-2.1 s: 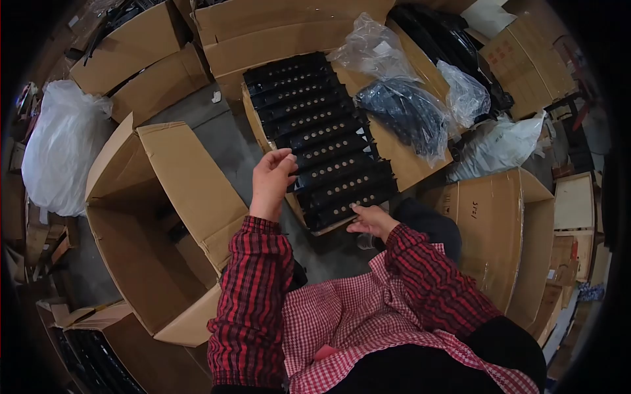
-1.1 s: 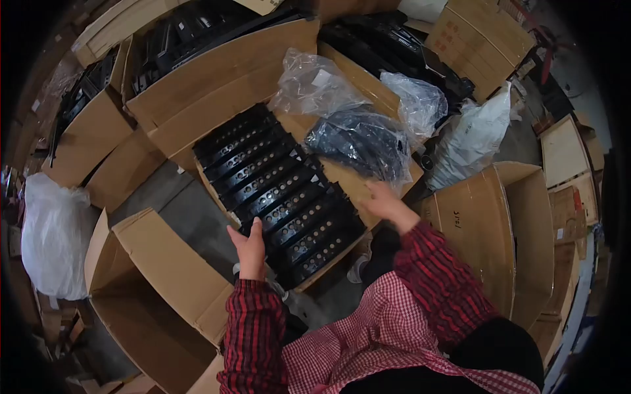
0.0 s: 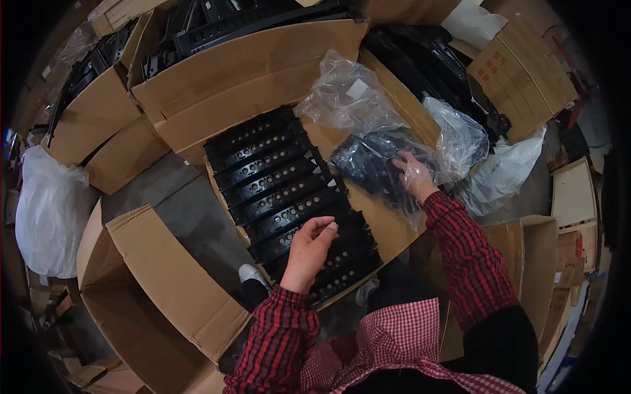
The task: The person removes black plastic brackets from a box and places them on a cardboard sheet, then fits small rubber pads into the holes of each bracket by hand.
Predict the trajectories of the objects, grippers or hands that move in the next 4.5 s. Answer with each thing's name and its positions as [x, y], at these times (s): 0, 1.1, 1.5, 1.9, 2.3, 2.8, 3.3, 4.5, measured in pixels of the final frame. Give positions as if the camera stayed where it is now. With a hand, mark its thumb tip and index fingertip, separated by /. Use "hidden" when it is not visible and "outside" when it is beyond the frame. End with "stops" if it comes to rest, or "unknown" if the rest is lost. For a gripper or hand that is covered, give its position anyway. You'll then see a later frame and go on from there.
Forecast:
bunch of black rubber pad strips: hidden [432, 164] [464, 157] [334, 211] [293, 219] [288, 219] [292, 225] [311, 234]
black rubber pad strip: hidden hidden hidden hidden hidden [334, 213] [324, 207] [346, 186]
left hand: [333, 226]/[333, 220] [339, 227]/[341, 220] [377, 248]/[380, 240] [330, 227]/[353, 209] [274, 198]/[276, 192] [282, 211]/[280, 193] [290, 205]/[284, 182] [314, 207]/[319, 206]
right hand: [399, 181]/[393, 161] [430, 164]/[426, 161] [479, 150]/[476, 142] [364, 210]/[360, 192] [331, 196]/[311, 200] [335, 198]/[317, 197] [342, 188]/[328, 190] [359, 168]/[347, 164]

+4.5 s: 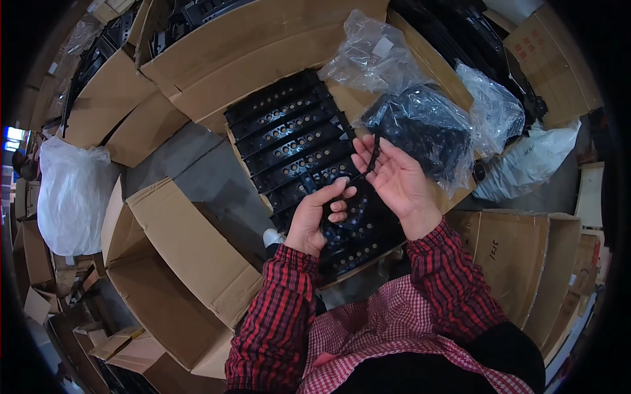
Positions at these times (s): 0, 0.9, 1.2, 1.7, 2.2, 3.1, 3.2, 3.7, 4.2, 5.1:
bunch of black rubber pad strips: [333, 209] [242, 93] [246, 96] [216, 90] [230, 178] [242, 172] [240, 174] [251, 175] [246, 184] [292, 171]
black rubber pad strip: [371, 163] [268, 89] [270, 94] [262, 103] hidden hidden hidden [271, 98] stops
black rubber pad strip: hidden hidden hidden hidden hidden hidden hidden hidden [270, 200] [325, 142]
left hand: [337, 181]/[343, 179] [249, 103]/[238, 104] [248, 105]/[244, 107] [229, 96]/[221, 104] [241, 161]/[243, 163] [254, 159]/[259, 158] [252, 159]/[257, 157] [240, 153]/[245, 145] [219, 160]/[222, 157] [299, 154]/[315, 155]
right hand: [387, 142]/[374, 136] [285, 83]/[282, 82] [286, 86]/[285, 87] [287, 91]/[275, 89] [257, 103]/[243, 98] [261, 114]/[244, 105] [259, 111]/[244, 105] [303, 167]/[290, 164] [302, 220]/[299, 184] [334, 148]/[320, 123]

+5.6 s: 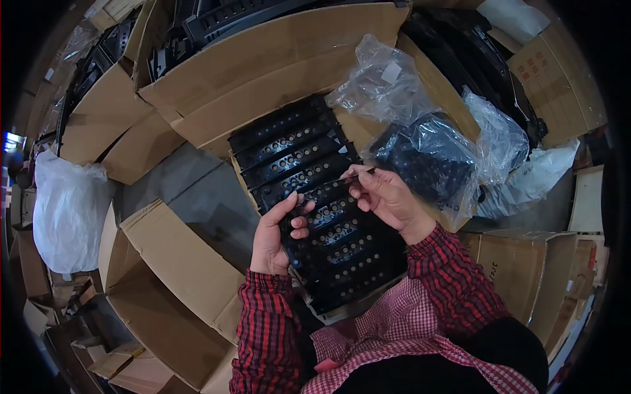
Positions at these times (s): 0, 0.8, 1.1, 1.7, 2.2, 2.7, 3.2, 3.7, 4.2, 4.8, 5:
bunch of black rubber pad strips: [292, 225] [239, 142] [241, 141] [200, 177] [255, 197] [298, 216] [294, 223] [261, 213] [303, 223] [298, 218] [293, 212]
black rubber pad strip: [335, 185] [290, 139] [287, 144] [286, 146] [272, 148] [283, 142] stops
black rubber pad strip: hidden hidden hidden hidden hidden hidden [328, 223] [344, 219] [351, 221] [335, 203] [333, 204]
left hand: [289, 195]/[297, 197] [265, 145]/[254, 144] [259, 146]/[249, 146] [215, 162]/[217, 164] [273, 182]/[273, 181] [290, 191]/[302, 190] [275, 190]/[284, 188] [250, 187]/[256, 192] [308, 192]/[318, 194] [305, 187]/[315, 196] [301, 184]/[308, 190]
right hand: [364, 172]/[348, 174] [304, 124]/[302, 122] [304, 127]/[302, 126] [305, 137]/[295, 134] [280, 146]/[271, 138] [338, 210]/[328, 194] [331, 252]/[323, 211] [346, 242]/[337, 198] [351, 221]/[336, 199] [356, 224]/[340, 207] [349, 220]/[337, 207]

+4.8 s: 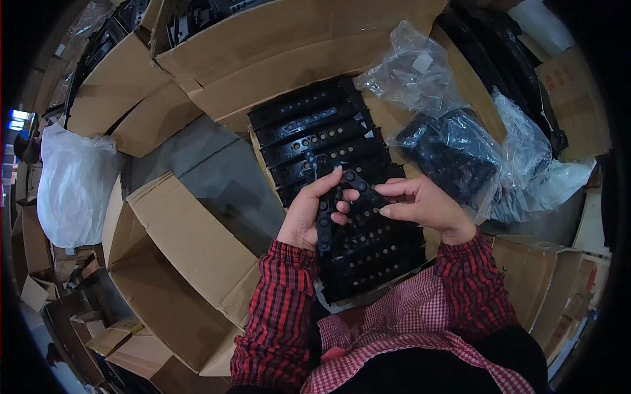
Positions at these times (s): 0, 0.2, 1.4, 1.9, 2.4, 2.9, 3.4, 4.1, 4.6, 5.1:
bunch of black rubber pad strips: [323, 202] [319, 195] [250, 165] [285, 178] [353, 194] [356, 200] [334, 184] [269, 172] [278, 178] [286, 159]
black rubber pad strip: [363, 189] [361, 191] [314, 142] stops
black rubber pad strip: hidden hidden hidden hidden hidden hidden hidden [322, 181] [318, 180] [319, 157]
left hand: [334, 169]/[343, 180] [331, 166]/[337, 174] [272, 156]/[273, 162] [301, 167]/[306, 169] [376, 196]/[378, 193] [369, 186]/[365, 196] [356, 175]/[364, 176] [303, 178]/[300, 179] [305, 188]/[302, 185] [299, 165]/[283, 163]
right hand: [386, 214]/[369, 194] [379, 209]/[365, 193] [333, 130]/[330, 123] [334, 133]/[328, 122] [393, 184]/[386, 167] [398, 174]/[393, 164] [387, 170]/[372, 163] [359, 162]/[342, 174] [340, 177]/[331, 173] [334, 151]/[334, 142]

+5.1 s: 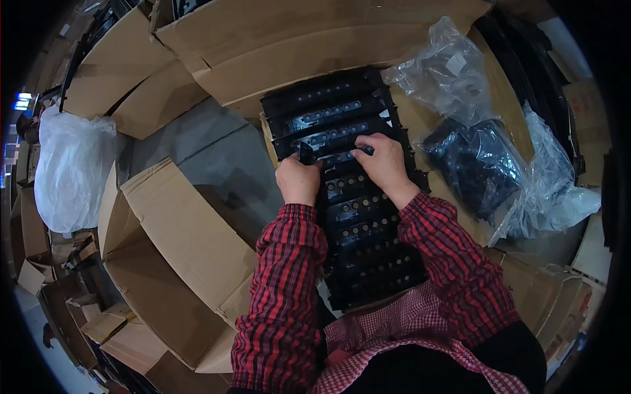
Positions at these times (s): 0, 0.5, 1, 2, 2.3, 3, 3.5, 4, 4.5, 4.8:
bunch of black rubber pad strips: [301, 155] [274, 159] [280, 180] [264, 175] [264, 175] [265, 186] [364, 198] [393, 204] [387, 201] [381, 211]
left hand: [315, 163]/[297, 158] [301, 154]/[298, 156] [316, 168]/[313, 167] [300, 162]/[298, 160] [300, 161]/[300, 162] [301, 171]/[304, 172] [399, 213]/[393, 203] [427, 228]/[408, 202] [427, 223]/[410, 194] [409, 207]/[400, 201]
right hand: [357, 151]/[358, 141] [369, 148]/[371, 140] [390, 162]/[375, 150] [379, 110]/[358, 97] [377, 104]/[350, 96] [390, 156]/[377, 152] [417, 206]/[406, 183] [431, 208]/[421, 182] [437, 215]/[431, 172] [453, 196]/[448, 162]

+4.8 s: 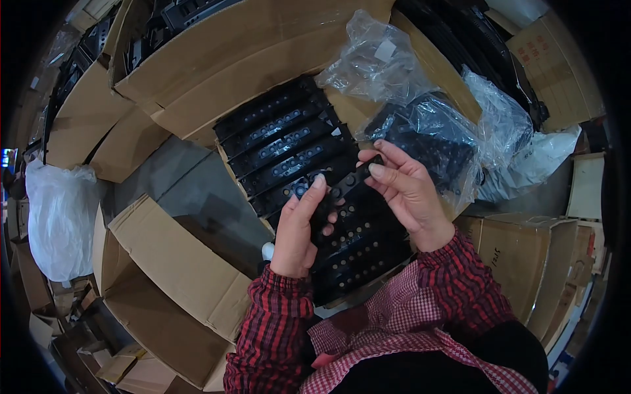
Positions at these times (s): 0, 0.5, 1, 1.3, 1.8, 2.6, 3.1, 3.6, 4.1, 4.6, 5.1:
bunch of black rubber pad strips: [311, 197] [304, 193] [266, 187] [261, 193] [260, 184] [261, 187] [323, 193] [328, 198] [296, 203] [294, 213] [333, 247]
black rubber pad strip: [355, 176] [331, 187] [302, 184] [299, 192] [299, 182] [302, 185] [312, 190] stops
black rubber pad strip: hidden hidden hidden hidden hidden hidden hidden [364, 182] [379, 199] [376, 208] [376, 214]
left hand: [333, 187]/[329, 185] [332, 185]/[331, 186] [292, 189]/[292, 182] [284, 195]/[286, 190] [274, 187]/[269, 194] [279, 177]/[285, 183] [349, 196]/[346, 197] [335, 187]/[348, 185] [314, 184]/[314, 199] [344, 210]/[341, 196] [360, 236]/[370, 219]
right hand: [377, 168]/[370, 140] [342, 192]/[341, 155] [341, 169]/[335, 146] [327, 169]/[313, 167] [315, 175]/[319, 166] [334, 180]/[323, 170] [365, 179]/[359, 159] [382, 171]/[378, 149] [382, 184]/[376, 176] [381, 192]/[374, 188] [385, 201]/[376, 190]

